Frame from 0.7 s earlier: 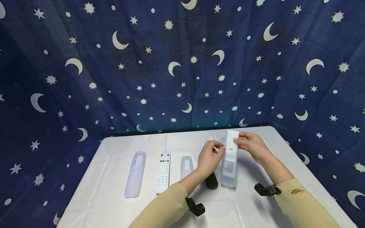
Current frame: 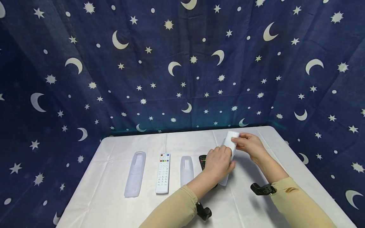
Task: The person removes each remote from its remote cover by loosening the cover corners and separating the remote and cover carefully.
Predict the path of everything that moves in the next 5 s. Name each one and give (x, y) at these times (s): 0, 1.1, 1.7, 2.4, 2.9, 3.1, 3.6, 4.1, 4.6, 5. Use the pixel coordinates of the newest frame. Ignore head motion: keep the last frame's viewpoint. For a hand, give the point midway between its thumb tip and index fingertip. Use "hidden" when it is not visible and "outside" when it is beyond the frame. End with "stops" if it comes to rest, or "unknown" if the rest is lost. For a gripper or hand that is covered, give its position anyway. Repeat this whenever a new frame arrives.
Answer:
translucent silicone remote cover: (225, 176) (223, 152) (231, 161) (223, 169) (227, 170) (227, 170) (227, 169) (227, 168) stops
left hand: (233, 159) (229, 158) (232, 162) (223, 149) (224, 153) (224, 153) (222, 155) (221, 160) (221, 154) (225, 158)

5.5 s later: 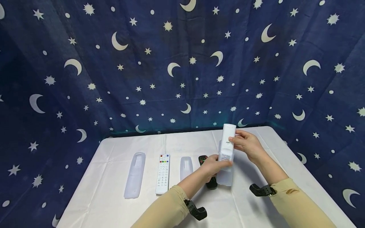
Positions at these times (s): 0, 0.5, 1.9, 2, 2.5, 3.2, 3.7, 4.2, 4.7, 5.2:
white remote control: (228, 147) (227, 144) (235, 142) (234, 142) (229, 145) stops
translucent silicone remote cover: (226, 167) (225, 175) (228, 162) (227, 163) (224, 166) (228, 168) (225, 167) (224, 173) stops
left hand: (230, 162) (233, 157) (225, 152) (222, 150) (221, 150) (221, 155) (220, 154) (230, 157) (231, 160) (228, 157)
right hand: (233, 135) (232, 134) (243, 131) (242, 131) (235, 133) stops

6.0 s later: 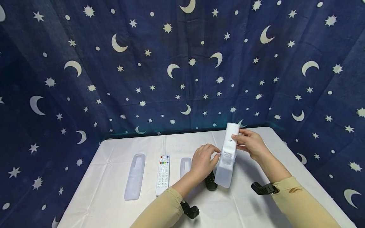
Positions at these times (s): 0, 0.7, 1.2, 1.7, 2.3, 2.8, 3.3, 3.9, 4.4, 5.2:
left hand: (222, 154) (221, 159) (224, 161) (228, 164) (228, 166) (228, 172) stops

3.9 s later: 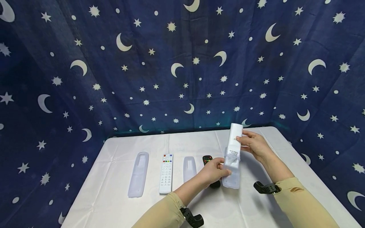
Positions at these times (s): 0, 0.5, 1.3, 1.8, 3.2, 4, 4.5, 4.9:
white remote control: (234, 144) (235, 143) (236, 142) (235, 142) (236, 141) (250, 138) (248, 138) (246, 145)
translucent silicone remote cover: (232, 168) (231, 168) (232, 169) (231, 170) (231, 173) (230, 177) (225, 171) (221, 169)
left hand: (232, 170) (232, 169) (233, 170) (233, 171) (233, 169) (231, 174) (225, 168) (221, 167)

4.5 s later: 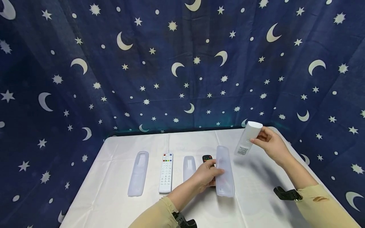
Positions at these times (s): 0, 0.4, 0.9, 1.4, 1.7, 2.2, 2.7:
white remote control: (248, 138) (246, 145) (251, 157) (252, 158) (252, 161) (251, 164) (252, 165)
translucent silicone remote cover: (225, 171) (221, 169) (228, 167) (236, 167) (236, 168) (234, 168) (233, 170)
left hand: (225, 168) (221, 167) (227, 166) (236, 165) (235, 166) (234, 170) (225, 162)
right hand: (253, 135) (252, 146) (256, 160) (259, 163) (257, 169) (260, 173) (262, 170)

